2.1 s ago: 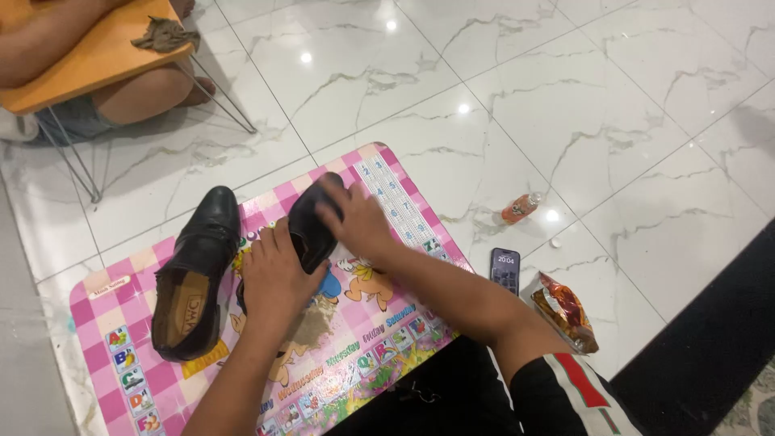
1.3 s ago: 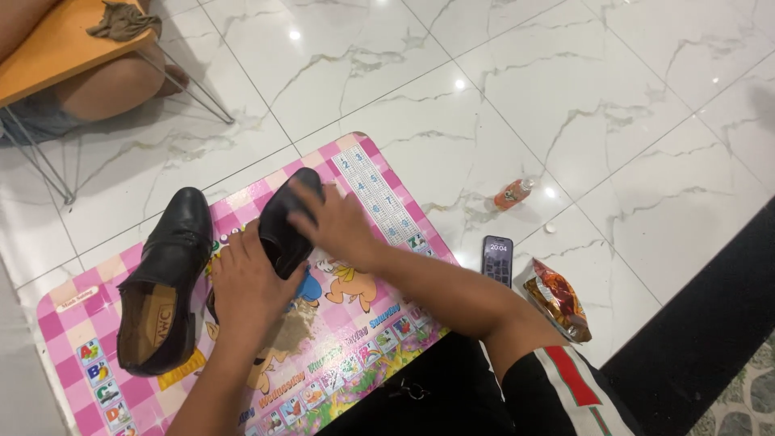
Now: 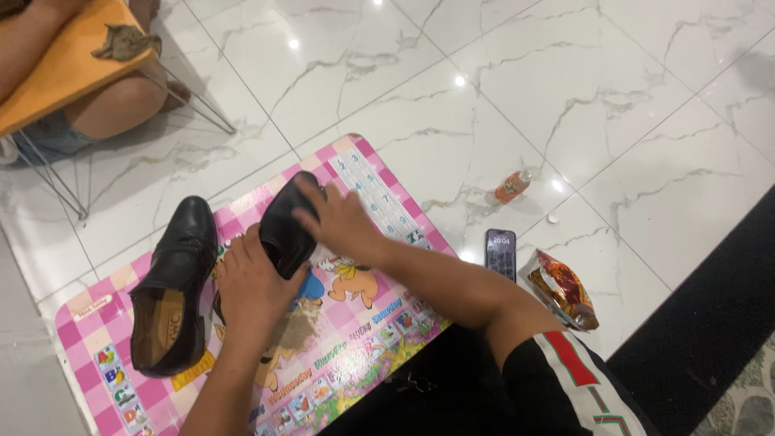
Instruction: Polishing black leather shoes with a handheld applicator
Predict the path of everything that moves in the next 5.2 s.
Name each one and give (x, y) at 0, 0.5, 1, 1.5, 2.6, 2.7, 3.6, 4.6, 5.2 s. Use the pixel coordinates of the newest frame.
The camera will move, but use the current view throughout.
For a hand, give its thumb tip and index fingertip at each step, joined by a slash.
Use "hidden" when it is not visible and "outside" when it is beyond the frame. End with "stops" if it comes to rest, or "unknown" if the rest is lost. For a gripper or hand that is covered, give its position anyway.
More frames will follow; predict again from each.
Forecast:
black polish applicator: (306, 201) (303, 206) (308, 185) (301, 208) (307, 206) (305, 202) (305, 202) (303, 199) (307, 183)
right hand: (297, 212)/(300, 177) (291, 220)/(292, 180) (301, 198)/(306, 162) (290, 223)/(289, 183) (296, 220)/(298, 182) (296, 212)/(300, 177) (292, 214)/(299, 178) (294, 213)/(301, 172) (311, 202)/(307, 161)

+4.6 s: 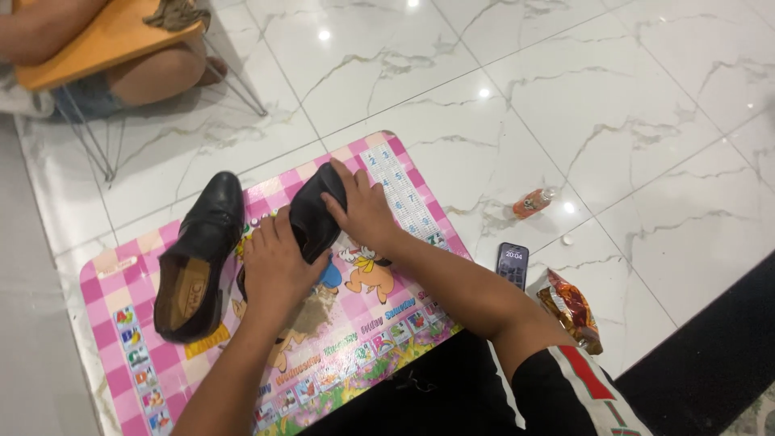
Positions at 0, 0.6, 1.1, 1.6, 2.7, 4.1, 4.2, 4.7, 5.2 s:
black polish applicator: (333, 185) (339, 171) (324, 202) (325, 177) (320, 191) (316, 195) (310, 199) (326, 173) (305, 209)
right hand: (323, 198)/(334, 159) (340, 189)/(342, 149) (327, 222)/(315, 184) (332, 194)/(326, 158) (324, 212)/(322, 172) (325, 215)/(321, 176) (322, 217)/(313, 181) (334, 193)/(332, 159) (318, 229)/(300, 193)

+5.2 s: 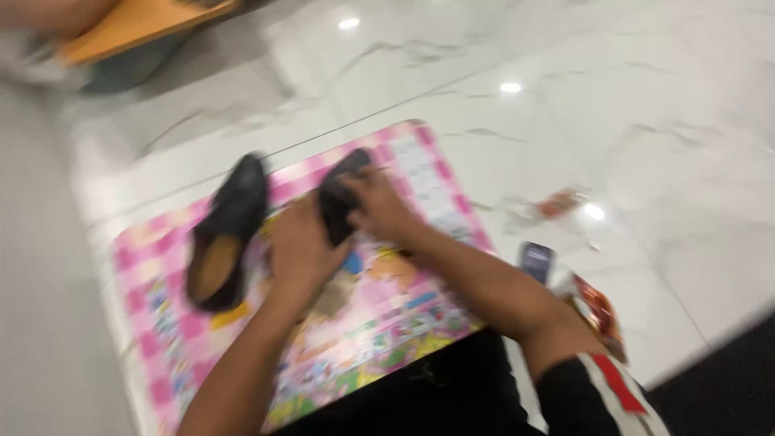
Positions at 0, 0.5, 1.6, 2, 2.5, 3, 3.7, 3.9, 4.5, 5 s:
black polish applicator: (343, 194) (367, 169) (370, 168) (356, 189) (365, 171) (357, 194) (364, 170) (355, 188) (359, 183) (360, 170)
left hand: (351, 240)/(319, 193) (342, 248)/(309, 198) (342, 249)/(303, 194) (345, 253)/(307, 198) stops
right hand: (353, 215)/(340, 178) (368, 189)/(365, 155) (368, 186)/(369, 157) (363, 207)/(350, 174) (368, 193)/(363, 157) (362, 209)/(349, 176) (368, 192)/(367, 156) (359, 208)/(353, 171) (359, 200)/(357, 167) (362, 189)/(361, 158)

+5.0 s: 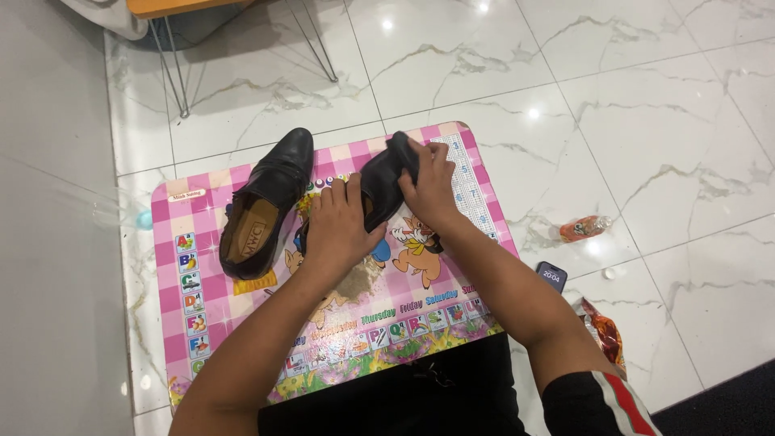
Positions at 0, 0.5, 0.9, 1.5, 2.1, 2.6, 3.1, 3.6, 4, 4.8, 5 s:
black polish applicator: (404, 155) (399, 174) (407, 164) (403, 170) (404, 169) (397, 178) (397, 172) (406, 160) (392, 176) (408, 166) (402, 171)
right hand: (403, 174)/(408, 143) (396, 193)/(396, 157) (404, 182)/(407, 150) (400, 189)/(400, 155) (404, 188)/(404, 155) (400, 195)/(398, 164) (400, 193)/(400, 159) (407, 181)/(409, 147) (397, 194)/(395, 160) (401, 187)/(406, 152) (400, 190)/(398, 161)

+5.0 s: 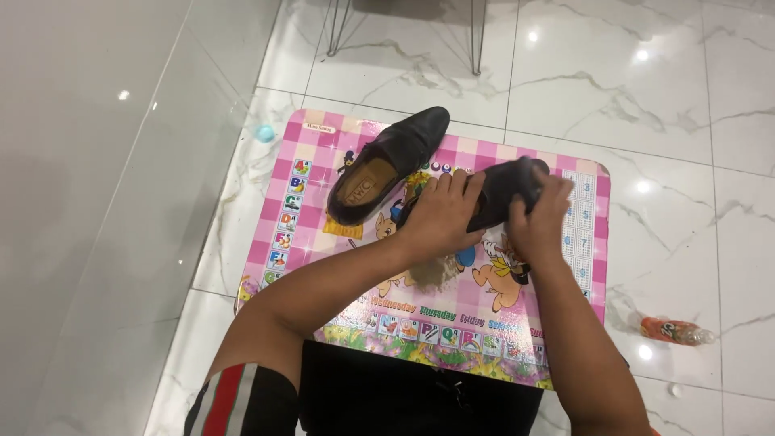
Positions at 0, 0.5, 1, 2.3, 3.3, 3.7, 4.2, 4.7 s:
black polish applicator: (528, 182) (518, 192) (531, 180) (538, 181) (536, 182) (544, 178) (527, 189) (518, 189)
left hand: (478, 232)/(480, 171) (478, 231)/(478, 173) (478, 233)/(477, 174) (492, 239)/(492, 177) (494, 236)/(494, 176) (494, 235)/(492, 174) (500, 233)/(491, 176) (494, 238)/(493, 176)
right hand: (517, 199)/(529, 170) (506, 204)/(519, 176) (520, 196)/(537, 167) (524, 201)/(551, 170) (525, 202)/(548, 169) (535, 197)/(557, 166) (518, 208)/(541, 176) (513, 209)/(535, 174)

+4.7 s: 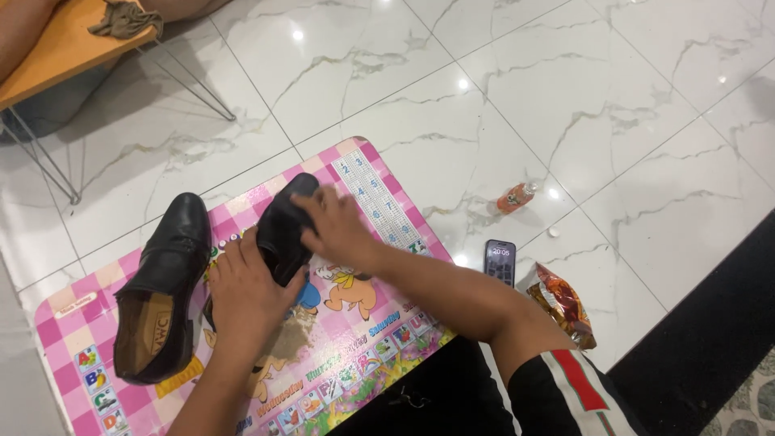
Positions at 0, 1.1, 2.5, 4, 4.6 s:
black polish applicator: (294, 214) (298, 212) (298, 217) (306, 196) (321, 198)
right hand: (306, 231)/(294, 193) (307, 230)/(295, 195) (305, 231)/(295, 200) (309, 214)/(308, 181) (323, 214)/(330, 191)

